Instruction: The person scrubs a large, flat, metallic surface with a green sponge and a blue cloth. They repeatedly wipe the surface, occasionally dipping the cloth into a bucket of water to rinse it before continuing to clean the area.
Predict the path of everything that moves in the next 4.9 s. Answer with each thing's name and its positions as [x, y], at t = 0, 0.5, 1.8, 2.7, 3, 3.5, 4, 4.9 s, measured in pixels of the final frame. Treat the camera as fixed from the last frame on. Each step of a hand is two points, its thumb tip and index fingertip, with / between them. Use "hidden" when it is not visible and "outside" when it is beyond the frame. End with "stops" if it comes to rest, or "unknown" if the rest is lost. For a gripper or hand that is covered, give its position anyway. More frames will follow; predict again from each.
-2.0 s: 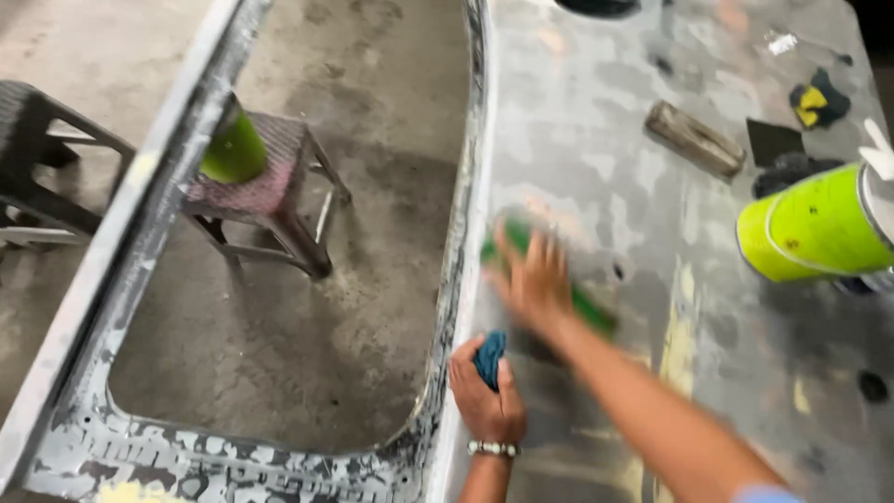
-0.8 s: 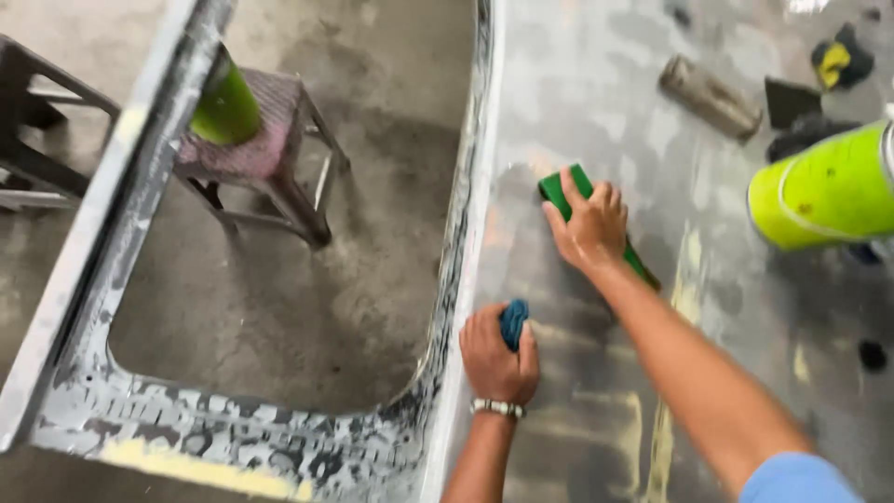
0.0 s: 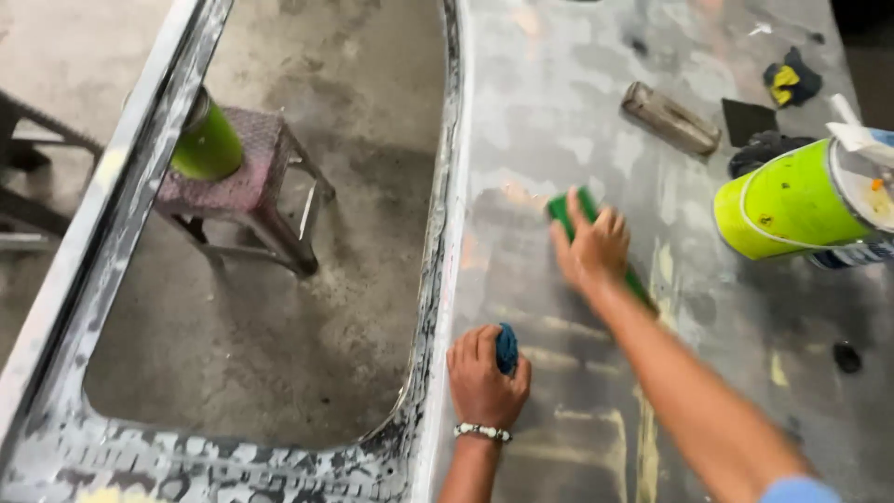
green sanding sponge block: [603, 254] [580, 342] [635, 366] [669, 342] [647, 449] [662, 422] [639, 499] outside
blue cloth: [506, 349] [495, 338] [564, 383] [562, 370] [564, 383] [549, 487] [548, 492] outside
left hand: [513, 350]/[494, 325] [499, 348]/[498, 312] [569, 395]/[544, 340] [567, 394]/[547, 341] [567, 395]/[550, 348] outside/[545, 448] outside/[539, 467] outside/[481, 463]
right hand: [555, 227]/[571, 192] [531, 323]/[542, 277] [578, 340]/[589, 297] [620, 304]/[645, 264] [594, 425]/[608, 378] [604, 400]/[627, 355] [589, 454]/[616, 411] [526, 474]/[537, 428]

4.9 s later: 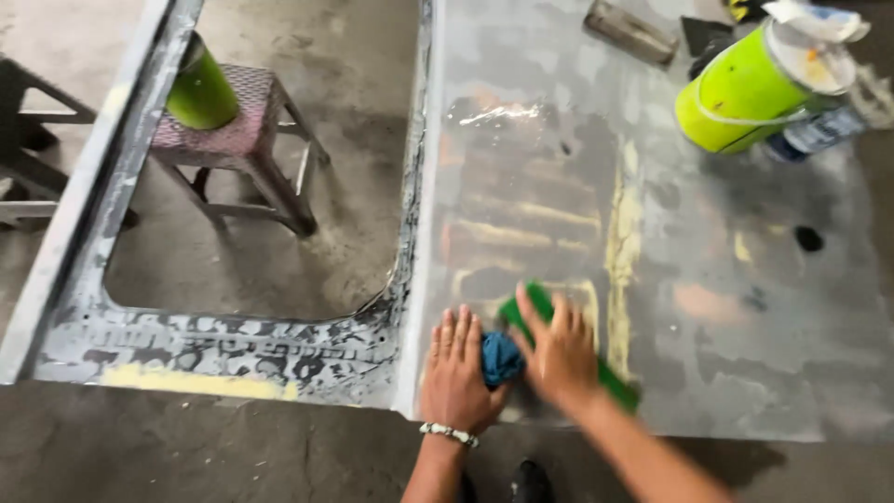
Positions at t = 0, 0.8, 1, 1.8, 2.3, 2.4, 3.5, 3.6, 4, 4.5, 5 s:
green sanding sponge block: [568, 351] [518, 257] [523, 323] [511, 302] [513, 214] [510, 235] [512, 138] [503, 201] [508, 222] [519, 248] [520, 273]
blue cloth: [499, 358] [483, 344] [483, 356] [479, 360] [476, 340] [476, 343] [481, 262] [481, 262] [472, 262] [468, 301] [444, 409]
left hand: [504, 371]/[468, 312] [493, 362]/[453, 303] [492, 366]/[451, 307] [488, 366]/[448, 305] [483, 356]/[446, 297] [482, 355]/[443, 297] [493, 273]/[438, 224] [493, 273]/[440, 222] [481, 269]/[428, 222] [464, 309]/[440, 263] [447, 428]/[437, 386]
right hand: [512, 324]/[518, 278] [466, 247]/[472, 204] [464, 306]/[466, 266] [449, 286]/[447, 241] [459, 207]/[463, 170] [455, 227]/[457, 185] [453, 139]/[461, 101] [449, 208]/[446, 165] [452, 225]/[449, 186] [465, 253]/[459, 210] [463, 268]/[466, 225]

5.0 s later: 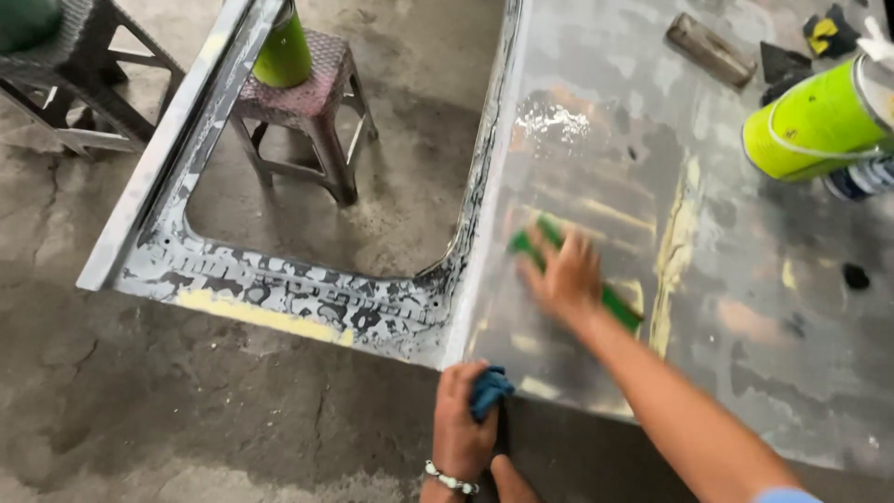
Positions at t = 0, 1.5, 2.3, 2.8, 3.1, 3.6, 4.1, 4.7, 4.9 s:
green sanding sponge block: [576, 277] [583, 286] [558, 294] [592, 384] [630, 328] [655, 409] [664, 319] [654, 291] [667, 235]
blue cloth: [489, 390] [631, 311] [467, 348] [498, 332] [517, 328] [549, 333] [558, 322] [582, 278] [600, 242]
left hand: [488, 408]/[487, 366] [650, 324]/[633, 327] [473, 335]/[464, 332] [507, 328]/[486, 316] [524, 336]/[509, 315] [546, 336]/[533, 310] [554, 331]/[545, 305] [571, 284]/[574, 263] [590, 262]/[590, 233]
right hand: [521, 263]/[531, 224] [533, 299]/[545, 255] [502, 272]/[514, 231] [530, 373]/[529, 327] [580, 306]/[597, 269] [594, 381]/[601, 334] [604, 300]/[618, 257] [606, 268]/[622, 232] [618, 211]/[637, 176]

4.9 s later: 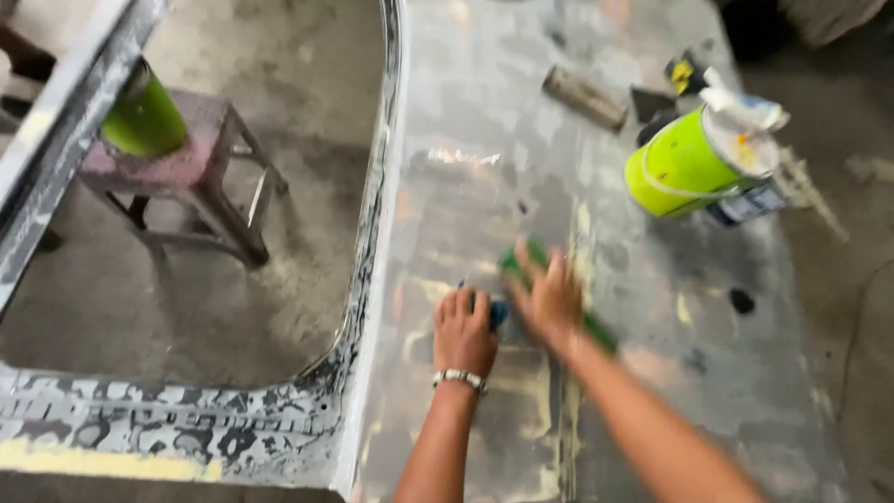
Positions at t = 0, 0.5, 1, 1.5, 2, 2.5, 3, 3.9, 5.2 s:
green sanding sponge block: [559, 298] [587, 221] [562, 264] [522, 183] [494, 227] [481, 187] [477, 217] [478, 342] [651, 386]
blue cloth: [496, 313] [525, 266] [497, 234] [464, 235] [445, 258] [439, 258] [420, 263] [386, 422] [600, 348]
left hand: [490, 335]/[484, 305] [518, 281]/[513, 252] [505, 239]/[488, 209] [464, 242]/[444, 218] [438, 274]/[424, 240] [439, 273]/[420, 244] [426, 278]/[402, 248] [394, 428]/[367, 398] [488, 377]/[447, 341]
right hand: [509, 278]/[522, 241] [535, 198]/[549, 161] [515, 226]/[515, 186] [470, 175]/[474, 141] [440, 219]/[432, 176] [425, 177]/[424, 139] [423, 200]/[426, 164] [407, 353]/[407, 305] [609, 288]/[592, 280]

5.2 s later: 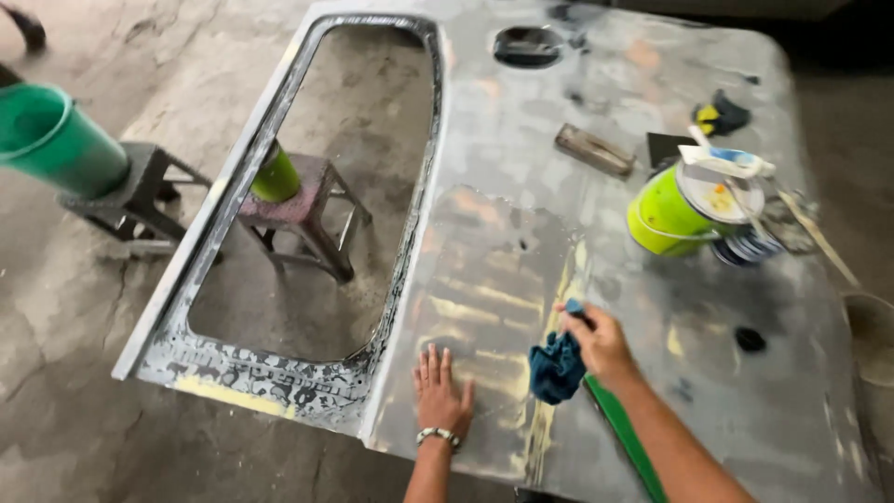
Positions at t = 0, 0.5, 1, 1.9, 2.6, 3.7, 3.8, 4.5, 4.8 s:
blue cloth: [556, 366] [544, 255] [525, 301] [459, 278] [405, 381] [481, 464] [511, 391] [395, 474] [485, 404]
left hand: [470, 378]/[443, 346] [474, 374]/[446, 343] [463, 375]/[440, 345] [464, 372]/[424, 348] [435, 381]/[380, 374] [460, 488]/[486, 460] [466, 485]/[488, 460] [429, 484]/[452, 453] [456, 488]/[480, 460]
right hand: [568, 319]/[557, 311] [530, 263]/[547, 225] [528, 313]/[521, 283] [477, 293]/[458, 284] [419, 374]/[406, 376] [497, 453]/[478, 438] [522, 408]/[510, 387] [423, 476]/[410, 474] [486, 420]/[471, 406]

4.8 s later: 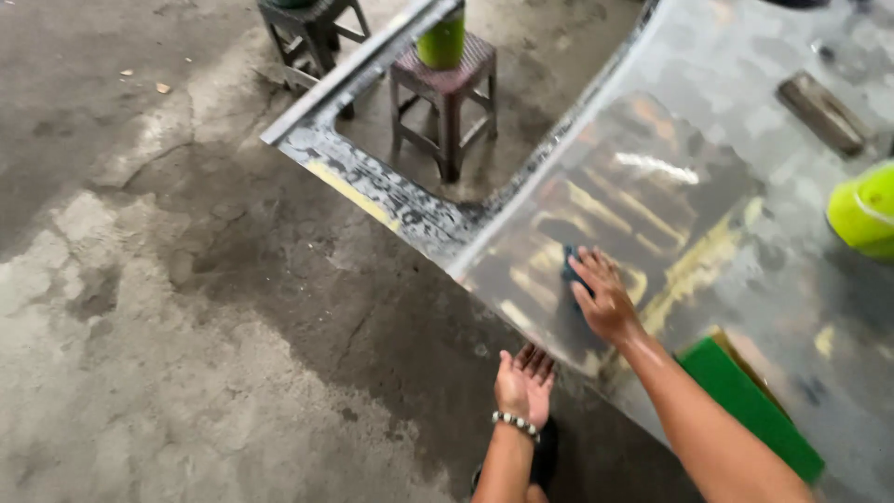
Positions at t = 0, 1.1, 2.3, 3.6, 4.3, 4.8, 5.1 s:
blue cloth: [574, 271] outside outside hidden outside outside outside
left hand: [503, 352]/[533, 343] outside outside outside outside outside outside
right hand: [569, 285]/[559, 268] outside outside outside unknown

